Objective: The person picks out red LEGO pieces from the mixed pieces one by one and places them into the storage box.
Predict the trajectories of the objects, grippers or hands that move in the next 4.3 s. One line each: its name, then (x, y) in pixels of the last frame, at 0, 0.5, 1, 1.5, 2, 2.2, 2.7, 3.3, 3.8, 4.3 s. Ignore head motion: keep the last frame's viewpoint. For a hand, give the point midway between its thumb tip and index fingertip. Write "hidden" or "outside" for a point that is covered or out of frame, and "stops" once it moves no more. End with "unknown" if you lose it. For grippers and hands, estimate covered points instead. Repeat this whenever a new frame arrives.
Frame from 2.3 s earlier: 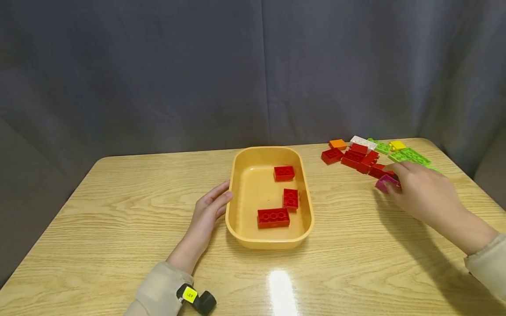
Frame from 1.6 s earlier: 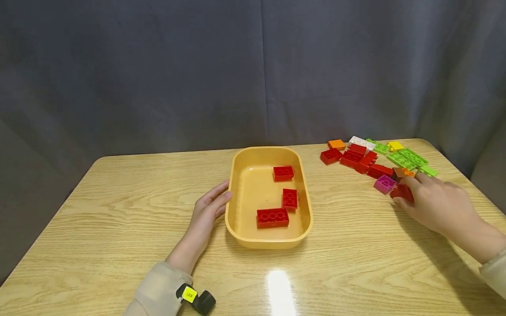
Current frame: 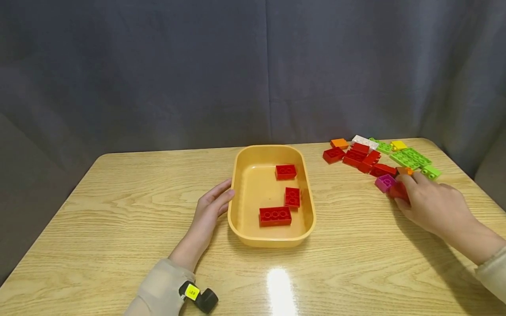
small square red LEGO brick: (398, 190) (390, 183) (373, 183) (347, 179) (328, 170) (324, 166) (305, 157) (293, 156) (281, 167) (282, 179)
right hand: (392, 187) (387, 183) (368, 183) (342, 177) (324, 168) (319, 165) (302, 157) (291, 158) (280, 166) (280, 176)

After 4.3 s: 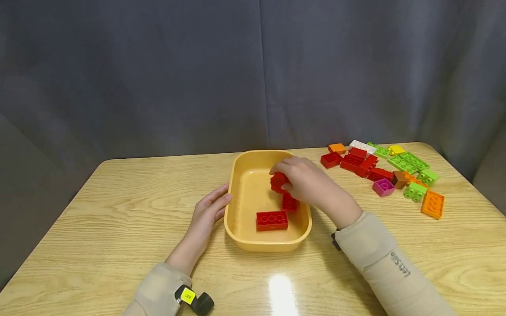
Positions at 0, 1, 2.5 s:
small square red LEGO brick: (279, 183) (269, 182) (269, 182)
right hand: (278, 180) (282, 170) (342, 152)

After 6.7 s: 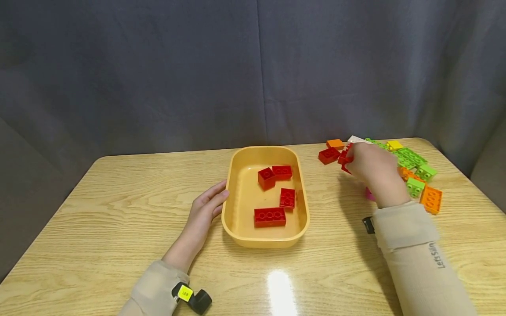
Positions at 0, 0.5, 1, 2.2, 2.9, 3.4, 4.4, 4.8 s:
long red LEGO brick: (346, 162) (336, 154) (323, 152) (296, 162) (284, 171) (284, 174) (283, 179) (283, 180)
right hand: (346, 166) (333, 155) (320, 151) (289, 161) (278, 172) (278, 174) stops

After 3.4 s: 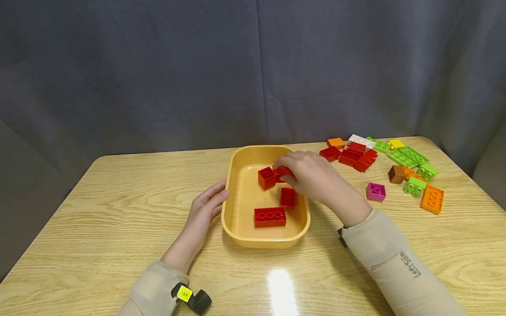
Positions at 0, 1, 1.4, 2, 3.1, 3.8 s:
right hand: (279, 173) (280, 176) (282, 174) (291, 164) (318, 154) (340, 158)

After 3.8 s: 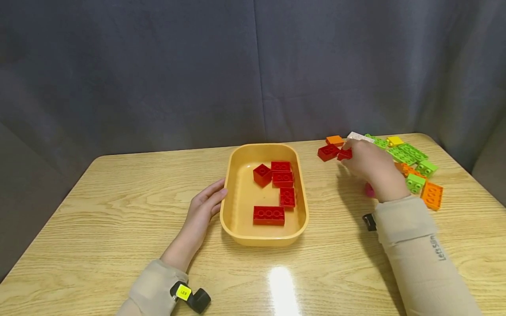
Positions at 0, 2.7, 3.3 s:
right hand: (339, 156) (364, 168) (363, 168)

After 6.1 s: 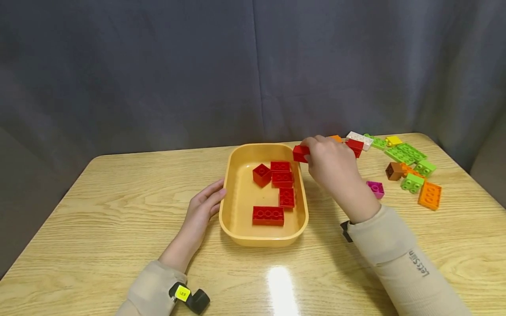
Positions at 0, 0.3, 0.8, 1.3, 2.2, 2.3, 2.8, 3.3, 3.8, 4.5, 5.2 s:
long red LEGO brick: (301, 154) (300, 157) (297, 161) (289, 164) (286, 168) (282, 171) (277, 183) (272, 186) stops
right hand: (305, 152) (302, 157) (298, 160) (289, 163) (285, 168) (284, 170) (276, 178) (274, 180) (274, 179) (275, 176) (281, 169)

